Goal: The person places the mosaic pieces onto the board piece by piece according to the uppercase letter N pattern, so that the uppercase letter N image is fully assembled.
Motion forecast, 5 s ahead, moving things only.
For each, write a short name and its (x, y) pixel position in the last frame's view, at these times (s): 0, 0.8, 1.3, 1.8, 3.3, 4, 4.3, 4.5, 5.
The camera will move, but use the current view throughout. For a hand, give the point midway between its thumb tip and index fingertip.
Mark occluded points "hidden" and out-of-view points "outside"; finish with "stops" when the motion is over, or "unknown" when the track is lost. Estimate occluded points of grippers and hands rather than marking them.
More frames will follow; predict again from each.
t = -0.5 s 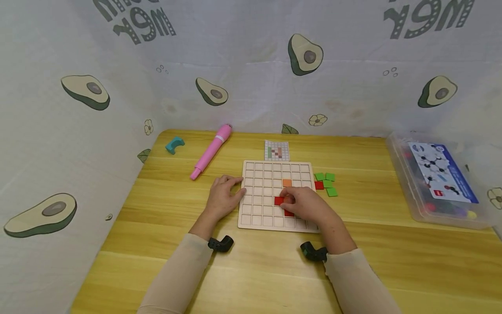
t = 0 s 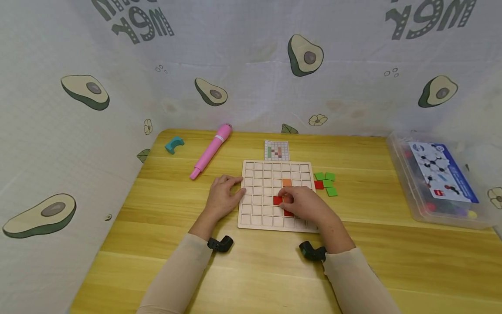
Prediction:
red square tile: (319, 185) (319, 185) (319, 186) (319, 187) (321, 191) (316, 187) (304, 189) (296, 190) (276, 192)
right hand: (290, 202) (317, 189) (322, 188) (323, 191) (332, 192) (328, 192) (316, 194) (308, 195) (288, 196)

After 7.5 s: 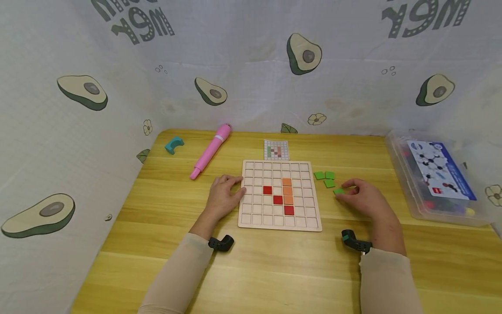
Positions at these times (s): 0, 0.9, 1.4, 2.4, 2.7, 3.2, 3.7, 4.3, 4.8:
green square tile: (339, 192) (336, 193) (335, 193) (323, 187) (312, 186) (292, 189) (272, 186) (261, 182) (258, 181)
right hand: (349, 192) (352, 194) (350, 195) (338, 190) (327, 190) (307, 191) (286, 189) (273, 183) (270, 182)

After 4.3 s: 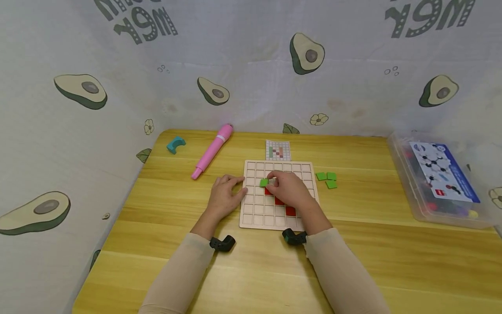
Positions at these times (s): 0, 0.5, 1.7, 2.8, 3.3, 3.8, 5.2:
green square tile: (332, 184) (332, 184) (332, 184) hidden (331, 184) (330, 185) (293, 185)
right hand: (275, 184) (272, 182) (276, 186) (322, 181) (342, 187) (343, 187) (306, 188)

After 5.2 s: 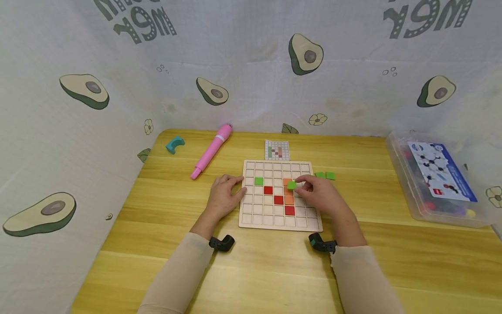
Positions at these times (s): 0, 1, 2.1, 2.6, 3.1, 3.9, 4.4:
green square tile: (292, 185) (264, 189) (259, 189) stops
right hand: (305, 188) (275, 192) (270, 192) (272, 192) (301, 182) (330, 177) (331, 179)

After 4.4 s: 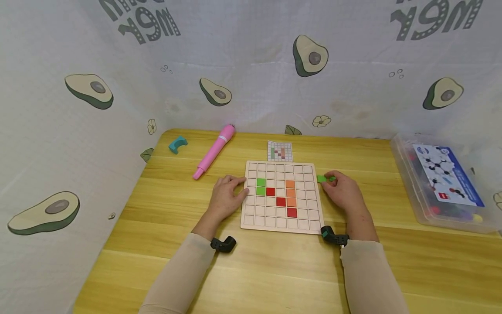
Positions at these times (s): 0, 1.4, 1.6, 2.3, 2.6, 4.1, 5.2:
green square tile: (322, 179) (305, 177) (299, 179) (270, 192) (264, 196) (261, 201) (261, 201)
right hand: (334, 181) (318, 181) (311, 183) (282, 197) (276, 201) (287, 193) (342, 180)

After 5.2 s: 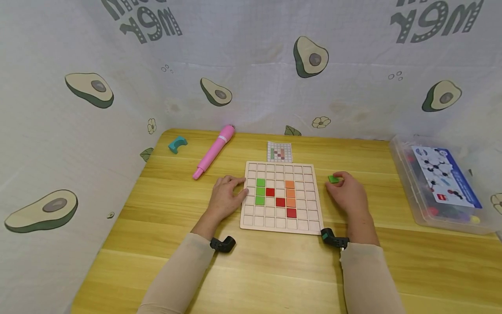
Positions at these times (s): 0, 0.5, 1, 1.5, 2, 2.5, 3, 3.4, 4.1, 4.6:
green square tile: (333, 180) (333, 179) (332, 180) (331, 180) (326, 180) (312, 178) (296, 182) (284, 187) (266, 201) (258, 208)
right hand: (341, 180) (346, 182) (346, 182) (346, 183) (341, 181) (326, 181) (310, 185) (297, 191) (279, 206) (271, 212)

